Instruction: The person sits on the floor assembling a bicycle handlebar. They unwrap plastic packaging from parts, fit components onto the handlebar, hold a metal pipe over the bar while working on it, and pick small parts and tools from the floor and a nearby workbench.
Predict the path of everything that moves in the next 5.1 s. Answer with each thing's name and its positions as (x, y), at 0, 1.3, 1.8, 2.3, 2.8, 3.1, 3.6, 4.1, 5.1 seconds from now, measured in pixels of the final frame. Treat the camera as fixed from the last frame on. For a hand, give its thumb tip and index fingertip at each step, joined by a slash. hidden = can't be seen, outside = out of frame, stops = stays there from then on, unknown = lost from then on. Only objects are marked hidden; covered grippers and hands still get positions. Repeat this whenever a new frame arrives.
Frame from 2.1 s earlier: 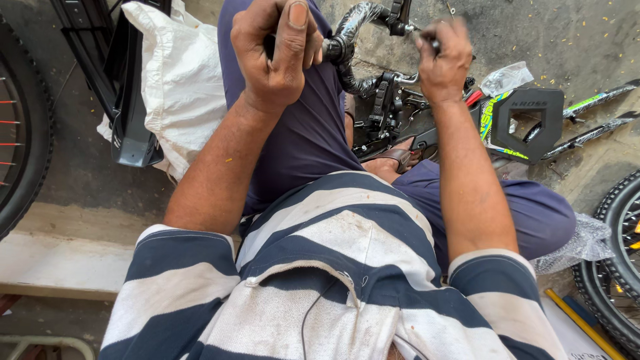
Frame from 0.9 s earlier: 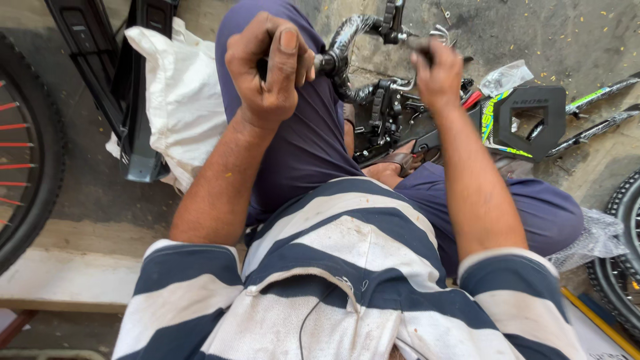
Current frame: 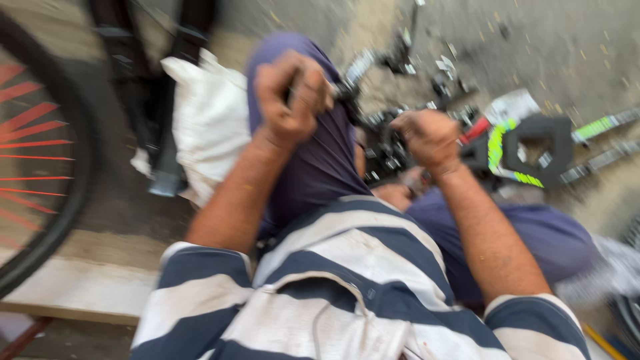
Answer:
metal Allen key: hidden hidden hidden (415, 101) (414, 73) (415, 72) (417, 76) stops
left hand: (316, 71)/(318, 89) (302, 53)/(312, 74) (299, 53)/(302, 75) (307, 67)/(312, 80) (311, 72)/(316, 85) (313, 71)/(318, 84) (315, 58)/(321, 74) (312, 62)/(317, 79) (310, 71)/(315, 84)
right hand: (408, 123)/(408, 118) (394, 142)/(400, 128) (397, 110)/(408, 95) (420, 102)/(419, 97) (422, 76)/(423, 71) (422, 75)/(423, 71) (403, 93)/(431, 62) (425, 84)/(432, 63) (436, 74)/(435, 60)

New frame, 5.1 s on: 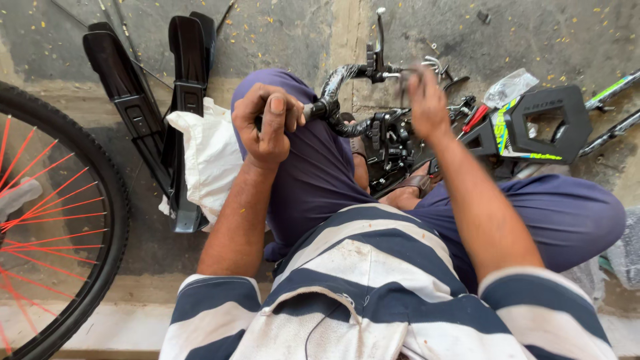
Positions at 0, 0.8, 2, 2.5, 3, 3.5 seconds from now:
black bicycle fork with brake arms: (329, 108) (328, 103) (332, 110) (333, 108) (336, 108) (376, 111)
metal Allen key: (398, 76) (390, 60) (401, 59) (407, 75) hidden hidden
left hand: (276, 97)/(286, 107) (281, 92)/(292, 102) (275, 102)/(286, 106) (277, 103)/(287, 104) (277, 99)/(286, 102) (351, 101)/(346, 91)
right hand: (410, 71)/(409, 58) (391, 62)/(400, 62) (395, 54)/(396, 60) (409, 53)/(412, 58) (401, 158)/(406, 150) (409, 127)/(416, 123)

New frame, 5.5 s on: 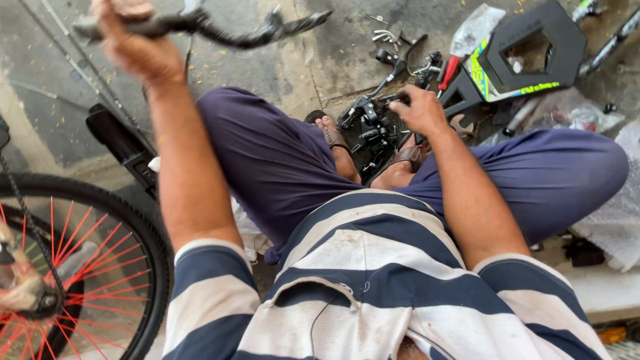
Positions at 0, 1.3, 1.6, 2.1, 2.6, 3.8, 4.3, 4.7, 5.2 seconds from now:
black bicycle fork with brake arms: (205, 26) (258, 70) stops
bicycle fork with green decals and grey steerer tube: (592, 45) hidden (588, 65) (566, 48) (585, 64) hidden hidden hidden (536, 98)
black chain guard with neon graphics: (515, 60) (508, 66) (491, 40) stops
left hand: outside/(103, 3) (158, 87)/(168, 90) (184, 31)/(184, 35) (260, 19)/(251, 18) (316, 66)/(309, 58) unknown
right hand: (391, 103)/(399, 94) (537, 38)/(551, 49) (526, 55)/(544, 64) (515, 64)/(516, 69) (551, 35)/(547, 41) unknown

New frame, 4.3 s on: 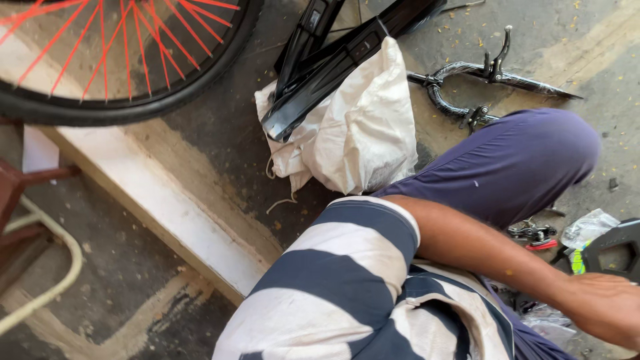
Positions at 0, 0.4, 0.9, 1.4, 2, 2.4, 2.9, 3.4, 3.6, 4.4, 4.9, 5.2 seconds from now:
bicycle fork with green decals and grey steerer tube: hidden hidden (586, 333) (560, 330) (562, 331) (592, 303) (528, 202) (512, 163) (540, 155) (509, 122) (548, 118) (556, 116)
black V-brake arm: (525, 231) (525, 231) (525, 231) (525, 231) (525, 231) (525, 231) (525, 231) (525, 231) (525, 231) (528, 247) (556, 234) (570, 226)

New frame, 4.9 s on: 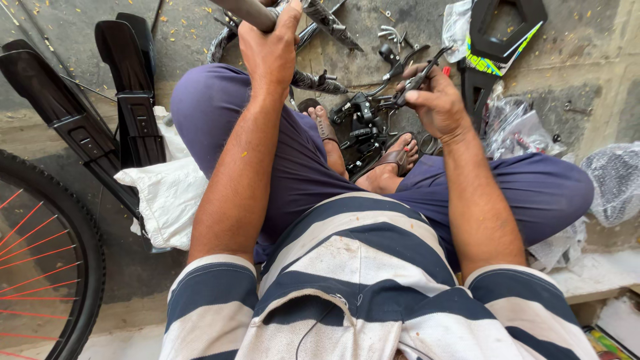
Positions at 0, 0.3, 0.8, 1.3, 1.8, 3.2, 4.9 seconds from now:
bicycle fork with green decals and grey steerer tube: (295, 25) (296, 19) (302, 17) (302, 14) (304, 12) (302, 17) (298, 66)
black V-brake arm: (418, 78) (415, 65) (402, 23) (370, 1) outside (353, 7) hidden
left hand: (293, 7)/(284, 7) (299, 4)/outside (313, 0)/outside (314, 4)/outside (320, 5)/outside (317, 8)/(303, 7) (280, 21)/(286, 42)
right hand: (411, 94)/(408, 70) (412, 91)/(405, 59) (390, 41)/(402, 6) (351, 20)/outside (364, 8)/outside (350, 28)/outside (393, 112)/(390, 99)

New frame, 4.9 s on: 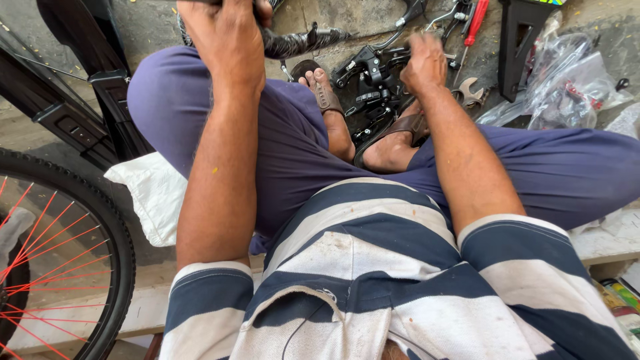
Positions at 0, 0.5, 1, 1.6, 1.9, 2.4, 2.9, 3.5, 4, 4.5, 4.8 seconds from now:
bicycle fork with green decals and grey steerer tube: (275, 30) hidden hidden outside outside (251, 16) (251, 26) outside outside outside outside
black V-brake arm: (398, 58) (403, 63) (418, 23) (348, 58) (340, 70) (320, 76) (307, 79) (316, 67) (317, 50) (316, 45) (316, 43)
right hand: (410, 59)/(407, 42) (396, 74)/(411, 48) (437, 25)/outside (358, 43)/(356, 13) (352, 53)/(349, 32) (331, 61)/(328, 41) (318, 63)/(314, 48) outside outside outside outside

